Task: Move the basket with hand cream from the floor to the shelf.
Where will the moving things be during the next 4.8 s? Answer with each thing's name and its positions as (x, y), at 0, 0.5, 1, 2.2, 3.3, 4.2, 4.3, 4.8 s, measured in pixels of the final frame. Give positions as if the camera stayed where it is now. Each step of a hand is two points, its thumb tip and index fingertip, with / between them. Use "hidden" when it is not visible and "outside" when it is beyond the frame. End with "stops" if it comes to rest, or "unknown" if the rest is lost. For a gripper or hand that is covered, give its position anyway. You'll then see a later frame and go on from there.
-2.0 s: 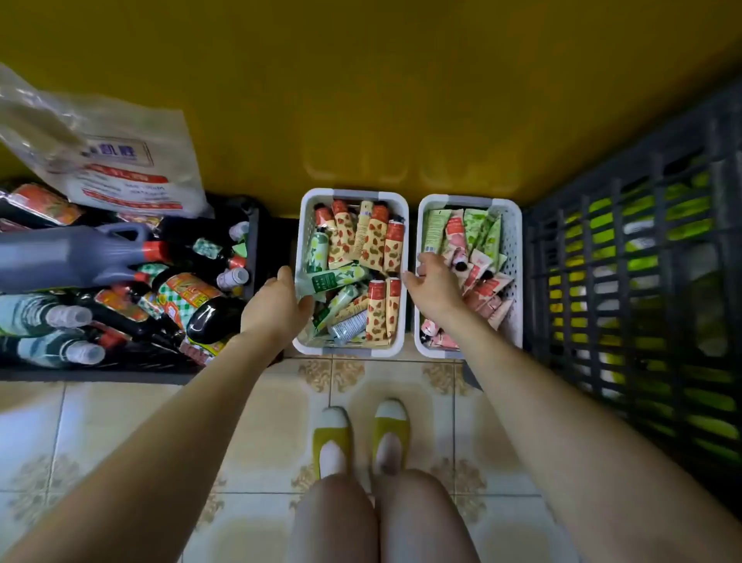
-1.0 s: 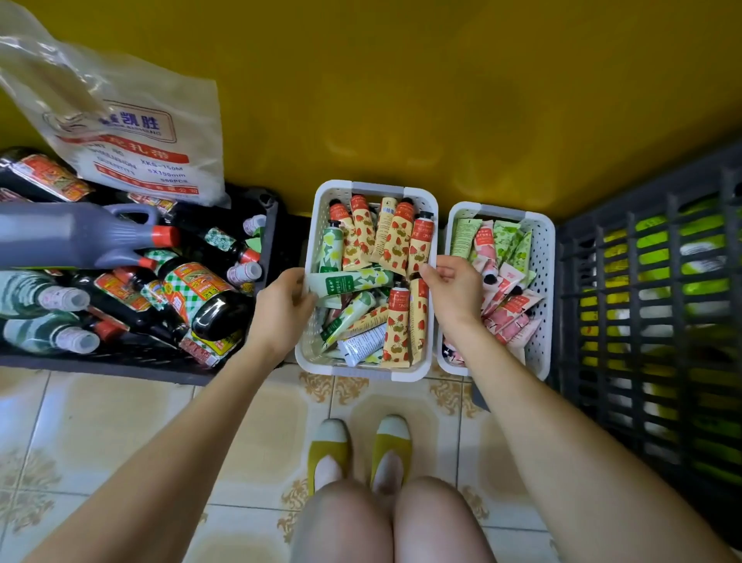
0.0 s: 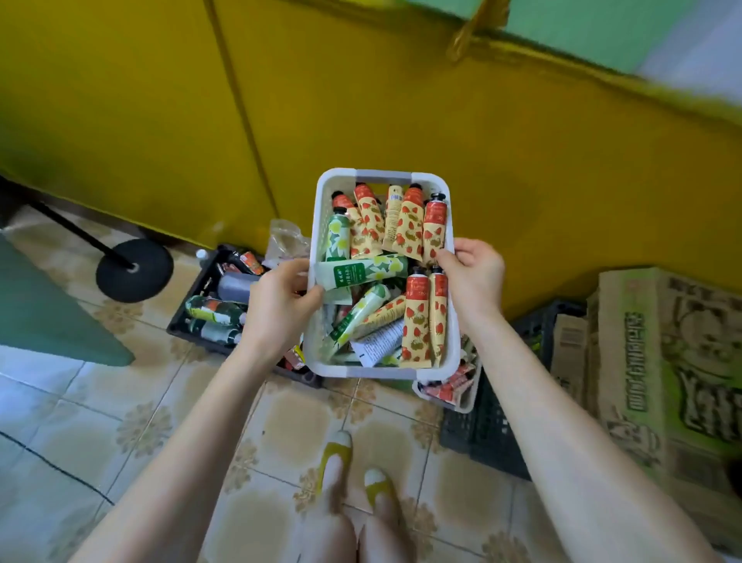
white basket of red, beige and green hand cream tubes: (383, 274) (312, 305) hidden hidden hidden hidden hidden hidden
left hand: (318, 282)/(326, 264) (176, 370)/(175, 332) unknown
right hand: (439, 248)/(444, 242) (399, 197)/(404, 187) unknown

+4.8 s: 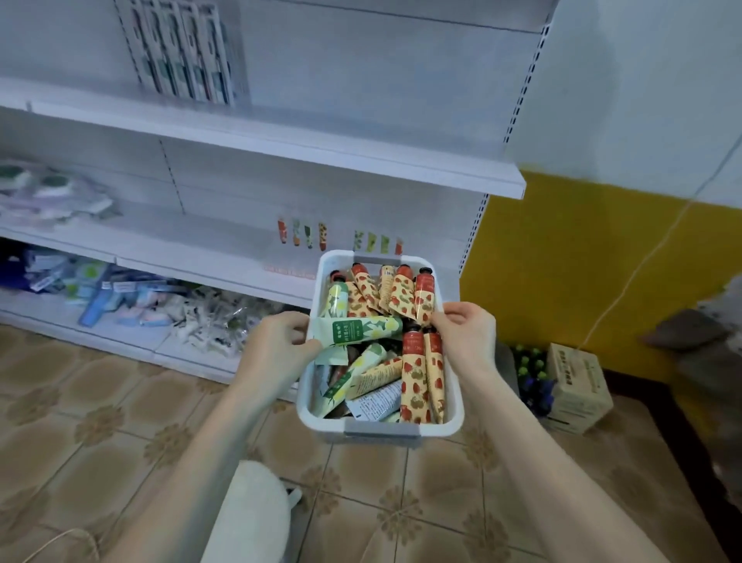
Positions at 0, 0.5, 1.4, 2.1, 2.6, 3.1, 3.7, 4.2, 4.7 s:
white basket of red, beige and green hand cream tubes: (379, 344) (355, 269) (280, 232) (207, 219) (217, 239) (229, 243) stops
left hand: (320, 340)/(328, 324) (309, 268)/(317, 262) (243, 234)/(248, 229) (172, 215)/(177, 216) (185, 234)/(190, 237) (200, 240)/(203, 243) (202, 235)/(206, 239) (199, 208)/(198, 206) (226, 190)/(227, 192)
right hand: (432, 310)/(435, 310) (392, 247)/(393, 248) (306, 213)/(305, 213) (237, 211)/(235, 216) (241, 230)/(245, 235) (252, 239)/(247, 239) (253, 238)/(249, 236) (243, 198)/(242, 199) (260, 186)/(258, 189)

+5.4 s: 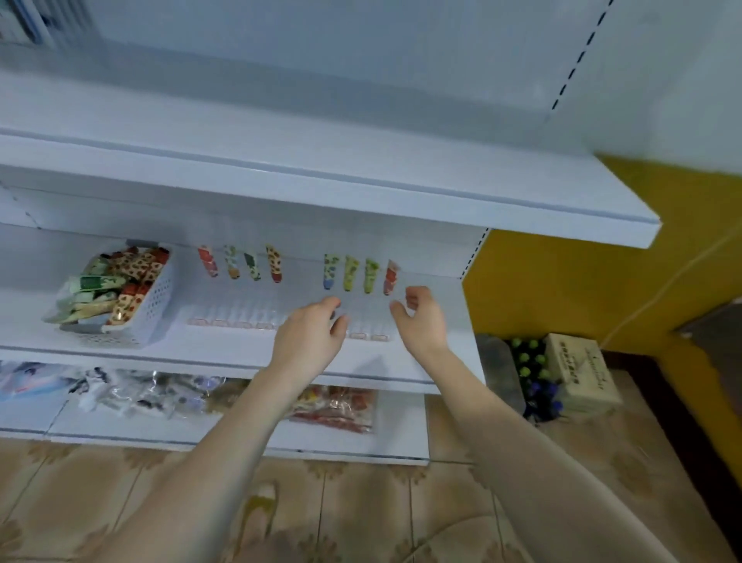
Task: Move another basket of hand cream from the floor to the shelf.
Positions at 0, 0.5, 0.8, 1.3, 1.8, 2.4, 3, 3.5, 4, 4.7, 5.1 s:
left hand: (344, 306)/(338, 292) (514, 324)/(512, 310) (650, 482)/(656, 464) outside unknown
right hand: (394, 298)/(407, 286) (561, 344)/(570, 342) (726, 562)/outside unknown

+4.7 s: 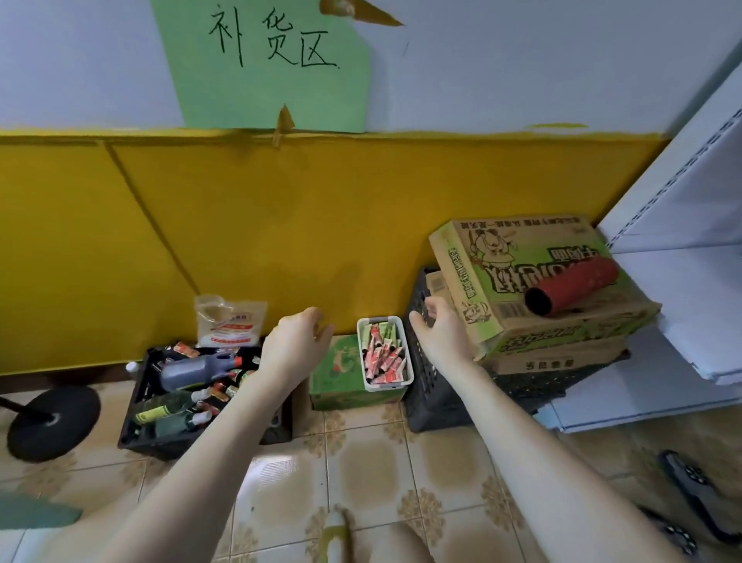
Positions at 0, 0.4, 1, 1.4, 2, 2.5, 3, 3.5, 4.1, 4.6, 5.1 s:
white basket of pink and green hand cream tubes: (384, 353) (384, 353) (384, 353) (384, 353) (384, 354) (365, 351) (321, 320) (263, 299) outside hidden hidden
left hand: (330, 320)/(320, 313) (350, 293)/(341, 292) (349, 321)/(344, 321) (353, 355)/(350, 352) (364, 357)/(359, 359) (341, 358)/(338, 359) (287, 334)/(280, 335) (222, 329)/(217, 345) outside unknown
right hand: (414, 309)/(427, 295) (410, 284)/(416, 279) (395, 316)/(400, 314) (397, 339)/(405, 334) (405, 343)/(408, 340) (388, 334)/(389, 334) (347, 292)/(350, 297) (277, 250)/(282, 256) outside/(60, 550) unknown

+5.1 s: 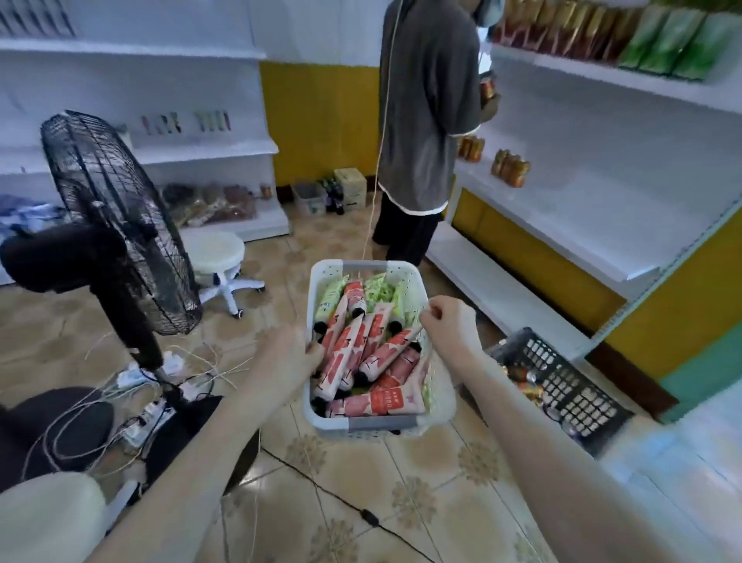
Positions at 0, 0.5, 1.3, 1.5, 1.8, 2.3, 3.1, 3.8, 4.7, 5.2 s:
white basket of pink and green hand cream tubes: (376, 347) (345, 237) (290, 141) (281, 129) (265, 114) (240, 100) (238, 100) (235, 102) (248, 117) (253, 128)
left hand: (316, 341)/(313, 349) (301, 241)/(293, 247) (262, 139)/(260, 138) (255, 126)/(253, 126) (244, 110)/(242, 113) (221, 98)/(217, 100) (223, 100)/(220, 102) (220, 102)/(217, 103) (234, 117)/(233, 118) (239, 128)/(237, 128)
right hand: (430, 314)/(434, 328) (375, 210)/(385, 211) (310, 129)/(314, 127) (299, 120)/(303, 117) (282, 105)/(286, 101) (258, 94)/(260, 91) (252, 96)/(253, 92) (249, 100)/(250, 95) (263, 114)/(261, 112) (266, 124)/(263, 124)

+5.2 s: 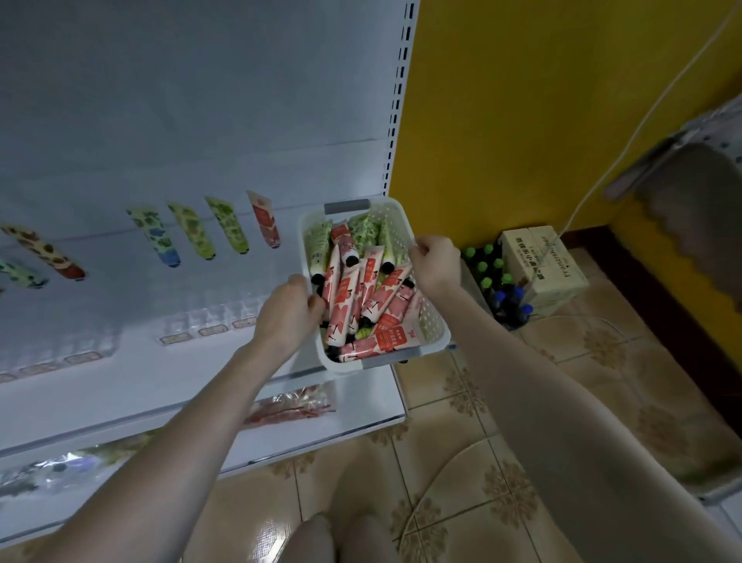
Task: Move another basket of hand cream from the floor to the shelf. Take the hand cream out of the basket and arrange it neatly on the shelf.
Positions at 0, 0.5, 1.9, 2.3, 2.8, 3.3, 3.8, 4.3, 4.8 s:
white basket of pink and green hand cream tubes: (369, 286) (361, 273) (367, 262) stops
left hand: (313, 292)/(305, 300) (312, 277)/(306, 289) (243, 268)/(230, 258) (142, 303)/(134, 299) outside outside outside (19, 383)/(27, 370) outside
right hand: (418, 246)/(410, 259) (408, 233)/(411, 245) (395, 231)/(394, 237) (382, 231)/(376, 226) (170, 282)/(194, 280) outside outside (65, 340)/(77, 321) (20, 430)/(39, 398)

